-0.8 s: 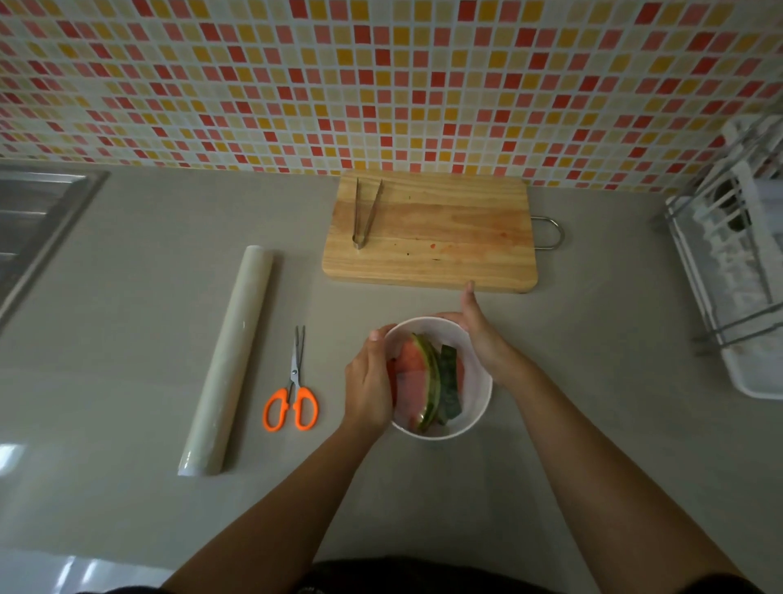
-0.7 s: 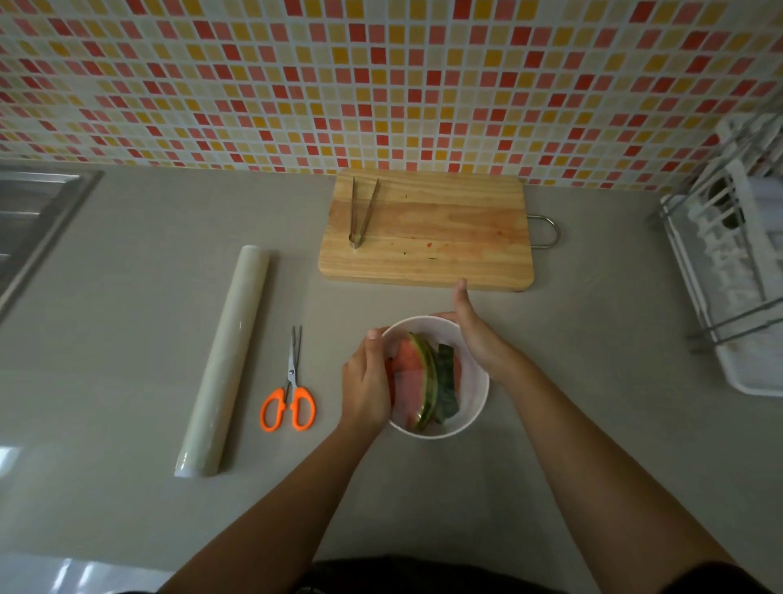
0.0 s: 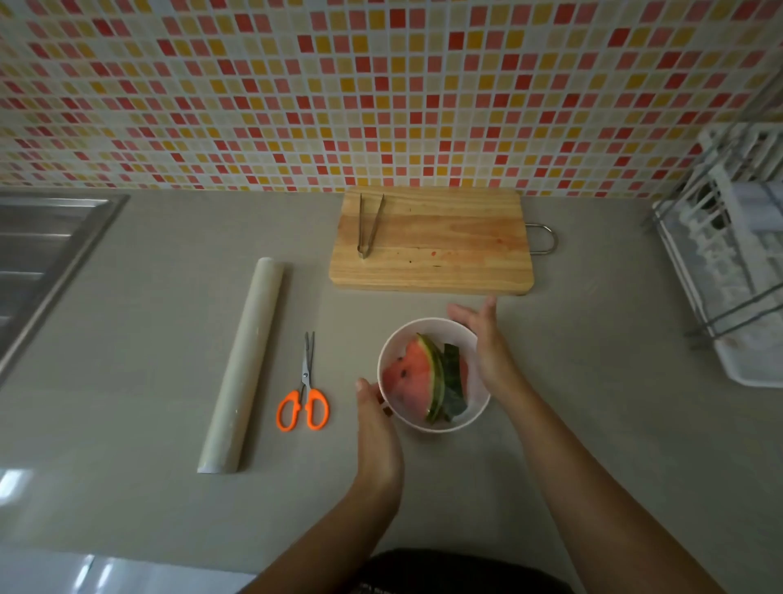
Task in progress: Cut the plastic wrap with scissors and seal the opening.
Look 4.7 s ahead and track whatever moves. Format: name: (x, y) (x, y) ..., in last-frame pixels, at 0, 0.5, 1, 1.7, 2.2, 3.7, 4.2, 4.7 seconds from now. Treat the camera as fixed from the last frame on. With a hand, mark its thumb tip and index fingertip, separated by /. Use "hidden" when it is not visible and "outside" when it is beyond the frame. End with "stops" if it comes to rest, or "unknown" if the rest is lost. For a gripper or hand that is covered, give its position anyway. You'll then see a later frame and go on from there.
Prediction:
plastic-wrapped white bowl of watermelon: (434, 375) (427, 376) (443, 366) (438, 367) (441, 369) (437, 364) (428, 362) (423, 342)
left hand: (358, 378)/(406, 379) (373, 324)/(406, 320) (381, 300)/(426, 328) (355, 327)/(384, 323) (385, 318)/(408, 340) (350, 328)/(381, 345) (329, 336)/(373, 345) (338, 326)/(375, 337)
right hand: (496, 291)/(447, 304) (468, 318)/(439, 311) (499, 314)/(456, 317) (505, 339)/(477, 328) (416, 305)/(415, 314) (503, 310)/(451, 315) (521, 338)/(479, 336) (505, 318)/(460, 329)

